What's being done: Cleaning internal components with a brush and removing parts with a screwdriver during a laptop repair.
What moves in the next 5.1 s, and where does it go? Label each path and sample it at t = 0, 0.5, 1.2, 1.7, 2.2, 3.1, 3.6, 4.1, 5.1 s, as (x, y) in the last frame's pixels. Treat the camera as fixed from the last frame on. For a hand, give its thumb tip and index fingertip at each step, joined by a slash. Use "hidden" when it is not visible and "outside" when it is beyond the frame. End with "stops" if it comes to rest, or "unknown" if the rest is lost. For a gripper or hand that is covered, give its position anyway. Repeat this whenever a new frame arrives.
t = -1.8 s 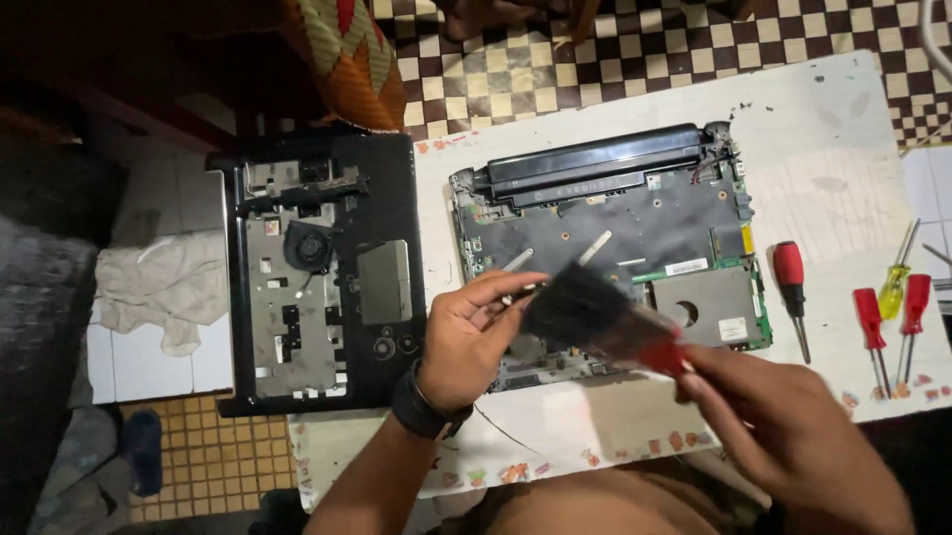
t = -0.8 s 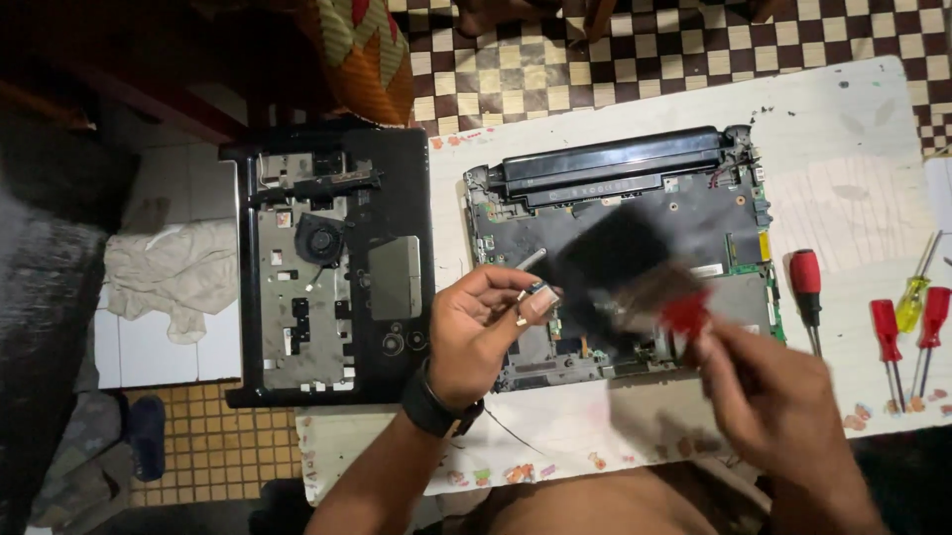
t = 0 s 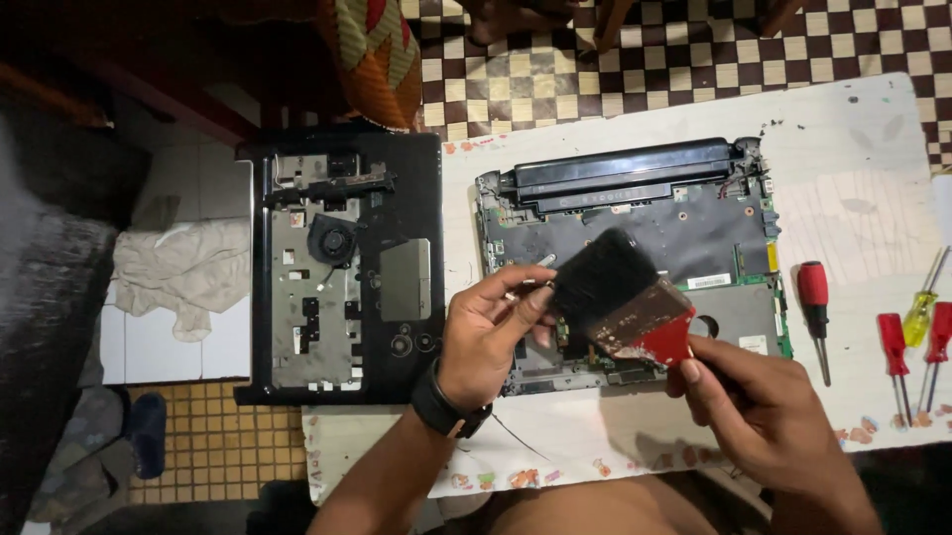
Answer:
red-handled paintbrush with black bristles: (643, 320) (682, 302) (650, 320) (660, 327) (683, 302) (665, 305) (710, 290) (659, 316) (684, 309)
small circuit module with short cable: (528, 288) (544, 275) (534, 287) hidden hidden hidden (557, 298) hidden hidden
left hand: (547, 298)/(552, 273) (546, 294)/(552, 271) (547, 300)/(552, 279) (552, 304)/(567, 275) (550, 302)/(566, 268) (556, 309)/(569, 257) (558, 309)/(570, 259) (561, 313)/(568, 268) (546, 291)/(561, 280)
right hand: (690, 370)/(670, 375) (715, 358)/(693, 350) (703, 376)/(688, 340) (717, 368)/(695, 354) (729, 350)/(708, 343) (717, 352)/(693, 332) (741, 347)/(734, 322) (717, 372)/(720, 319) (722, 366)/(731, 313)

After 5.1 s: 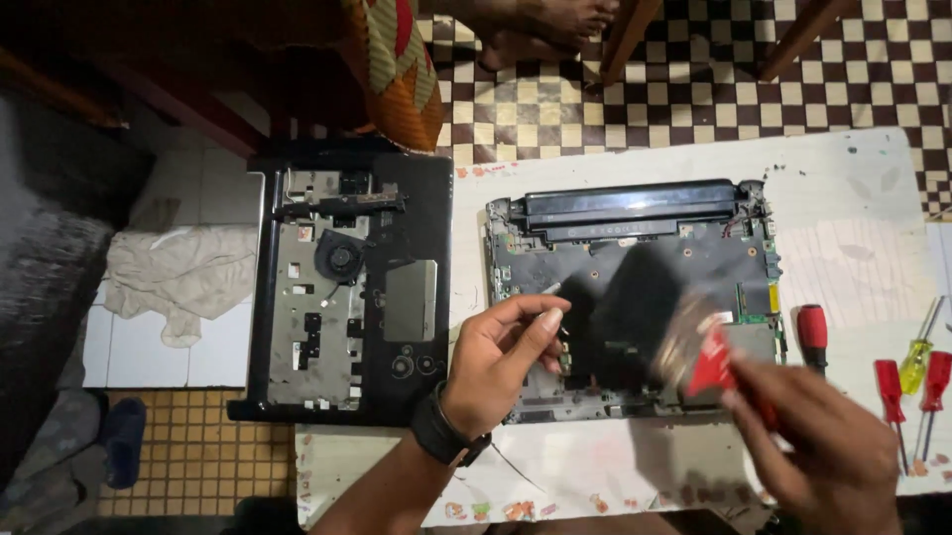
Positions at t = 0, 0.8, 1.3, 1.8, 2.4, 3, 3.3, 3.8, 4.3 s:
red-handled paintbrush with black bristles: (687, 342) (668, 319) (645, 369) (690, 330) (665, 389) (681, 375) (714, 335) (671, 382) (729, 349)
right hand: (723, 401)/(734, 349) (705, 393)/(708, 348) (709, 407)/(694, 363) (724, 391)/(719, 346) (707, 422)/(686, 377) (725, 411)/(709, 379) (735, 388)/(729, 347) (716, 410)/(697, 368) (741, 394)/(731, 356)

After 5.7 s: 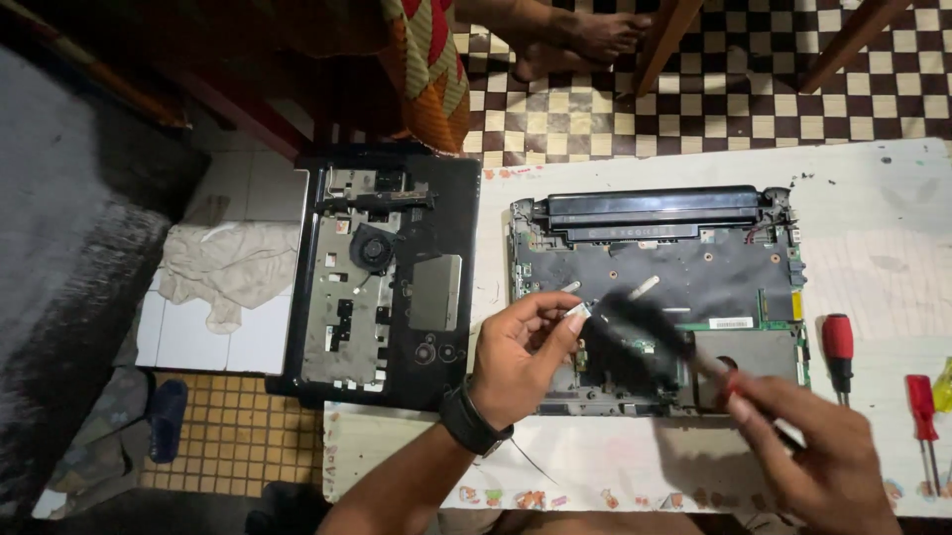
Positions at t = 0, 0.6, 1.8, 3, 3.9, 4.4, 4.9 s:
red-handled paintbrush with black bristles: (702, 361) (722, 355) (837, 325) outside (888, 274) (877, 276) (877, 276)
small circuit module with short cable: (577, 312) (575, 312) (406, 282) stops
left hand: (579, 322)/(580, 305) (579, 317)/(578, 300) (412, 288)/(400, 286) (507, 328)/(487, 303) (557, 350)/(562, 260) (560, 346)/(562, 263) (555, 344)/(558, 270)
right hand: (732, 406)/(720, 375) (752, 394)/(741, 369) (856, 378)/(822, 384) (951, 359)/outside (877, 347)/(911, 317) (860, 349)/(896, 320) (832, 344)/(866, 331)

